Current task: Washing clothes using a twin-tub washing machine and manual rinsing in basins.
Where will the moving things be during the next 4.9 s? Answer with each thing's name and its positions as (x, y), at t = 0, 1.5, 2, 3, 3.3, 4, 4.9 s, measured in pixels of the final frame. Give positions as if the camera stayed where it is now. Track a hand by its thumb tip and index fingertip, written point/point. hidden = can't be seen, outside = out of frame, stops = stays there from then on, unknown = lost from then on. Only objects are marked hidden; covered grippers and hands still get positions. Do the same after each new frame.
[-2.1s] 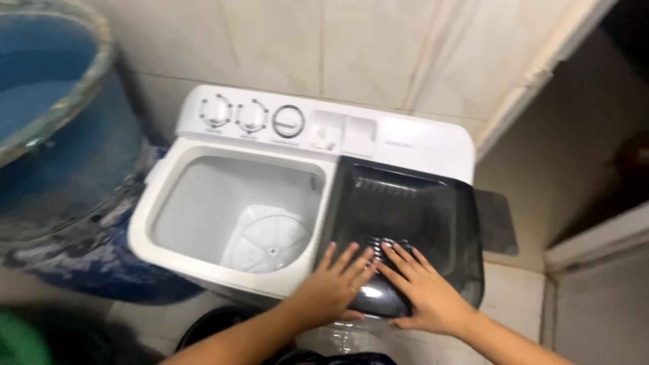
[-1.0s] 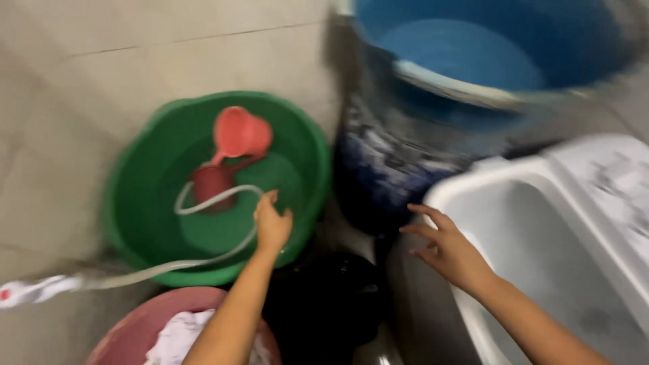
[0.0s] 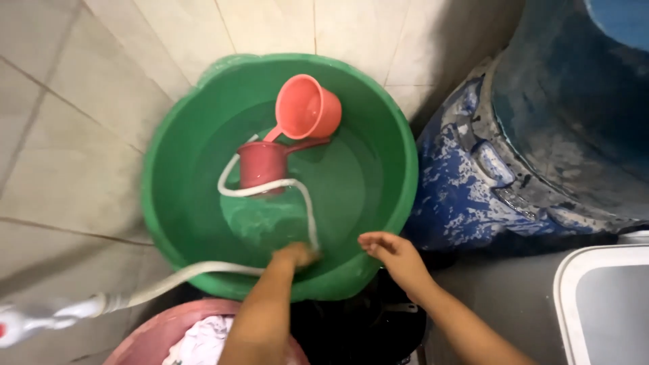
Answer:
grey corrugated hose: (308, 248) outside outside outside outside outside outside
left hand: (320, 254)/(307, 251) outside outside outside outside outside outside
right hand: (372, 244)/(361, 239) outside outside outside outside outside outside

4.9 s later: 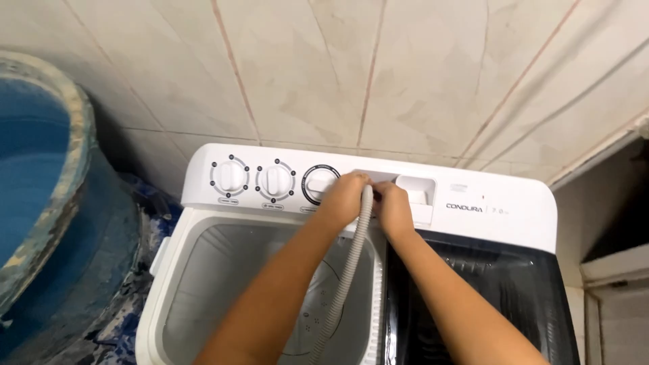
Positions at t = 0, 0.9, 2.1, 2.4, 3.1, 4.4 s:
grey corrugated hose: (350, 269) hidden (284, 325) stops
left hand: (367, 193)/(370, 185) (365, 198)/(366, 190) (288, 184)/(268, 173) (287, 183)/(271, 168) (276, 185)/(280, 169) (282, 175)/(270, 185)
right hand: (369, 195)/(370, 186) (372, 195)/(366, 181) (377, 235)/(380, 208) (372, 245)/(378, 220) (384, 253)/(371, 224) (387, 250)/(376, 222)

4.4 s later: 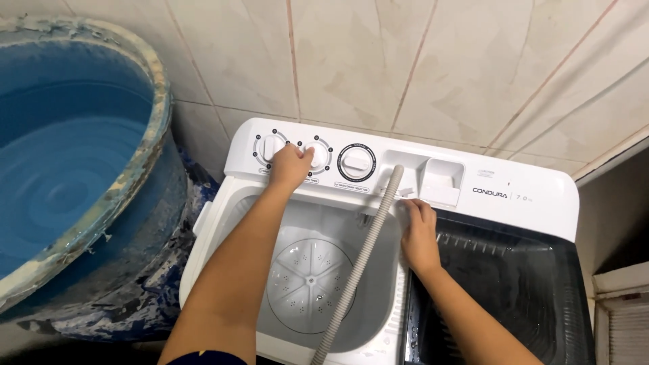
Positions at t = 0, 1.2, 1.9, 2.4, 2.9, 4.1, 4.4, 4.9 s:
white timer knob: (315, 155) (281, 158) (281, 158) (287, 153) (284, 151) (253, 155) stops
left hand: (313, 150)/(300, 158) (403, 261)/(403, 245) (324, 211)/(321, 207) (291, 153)/(272, 150) (293, 156)/(279, 139) (603, 297)/(633, 252) outside unknown
right hand: (413, 228)/(403, 201) (419, 261)/(418, 242) (386, 254)/(386, 232) (384, 249)/(373, 219) (383, 243)/(370, 214) (590, 307)/(628, 264) outside unknown

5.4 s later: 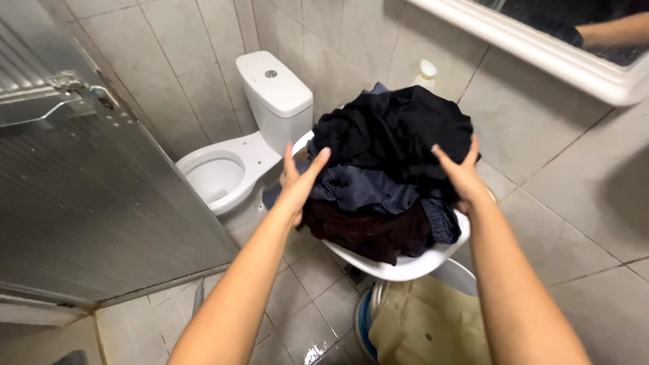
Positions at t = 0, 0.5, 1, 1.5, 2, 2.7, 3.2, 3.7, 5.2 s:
black garment: (396, 132) (404, 135) (354, 93) hidden hidden outside stops
navy blue clothes: (373, 193) (373, 193) (373, 193) (373, 193) (373, 193) (373, 193) (373, 193) (373, 193) (344, 211)
left hand: (325, 152)/(286, 145) (373, 163)/(346, 137) (367, 155)/(302, 71) unknown
right hand: (434, 149)/(475, 137) (442, 150)/(470, 127) (369, 99)/(373, 65) unknown

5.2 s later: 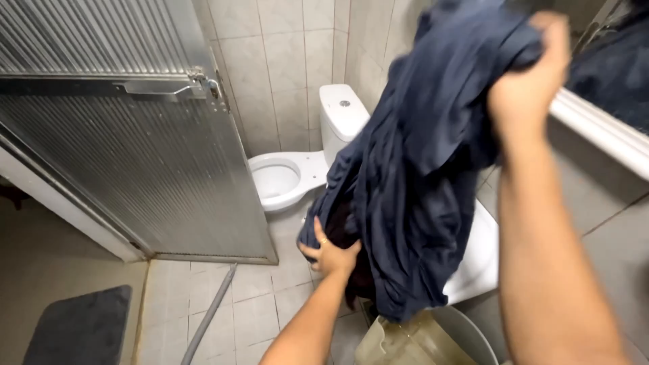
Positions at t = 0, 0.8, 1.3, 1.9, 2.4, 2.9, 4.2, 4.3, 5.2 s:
navy blue clothes: (421, 162) (181, 181) hidden hidden hidden outside stops
maroon garment: hidden (406, 249) hidden hidden hidden hidden (410, 255) (409, 250) (384, 208)
left hand: (362, 243)/(315, 216) (101, 209)/(79, 174) unknown
right hand: (492, 42)/(526, 25) (203, 21)/(176, 22) unknown

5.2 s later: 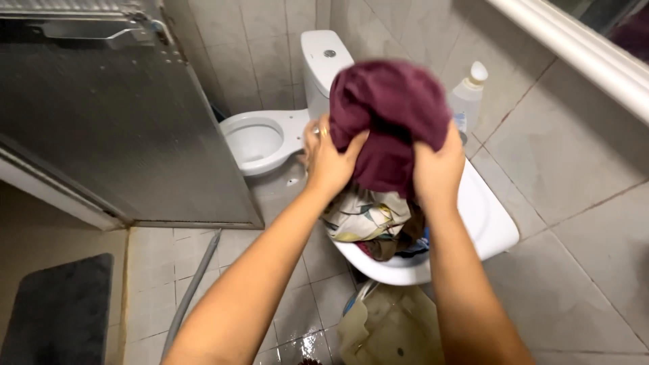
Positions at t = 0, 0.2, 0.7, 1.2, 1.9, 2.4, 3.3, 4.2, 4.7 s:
maroon garment: (388, 122) (346, 88) outside hidden outside hidden hidden hidden hidden
bundle of brown, floral and blue clothes: (370, 218) (370, 218) (370, 218) (370, 218) (370, 218) (370, 218) (286, 257) (117, 235) (33, 333)
dark teal garment: hidden hidden hidden hidden hidden (231, 362) (231, 362) outside outside
left hand: (364, 140)/(330, 114) (307, 104)/(319, 94) outside unknown
right hand: (414, 140)/(421, 111) (363, 91)/(371, 56) outside unknown

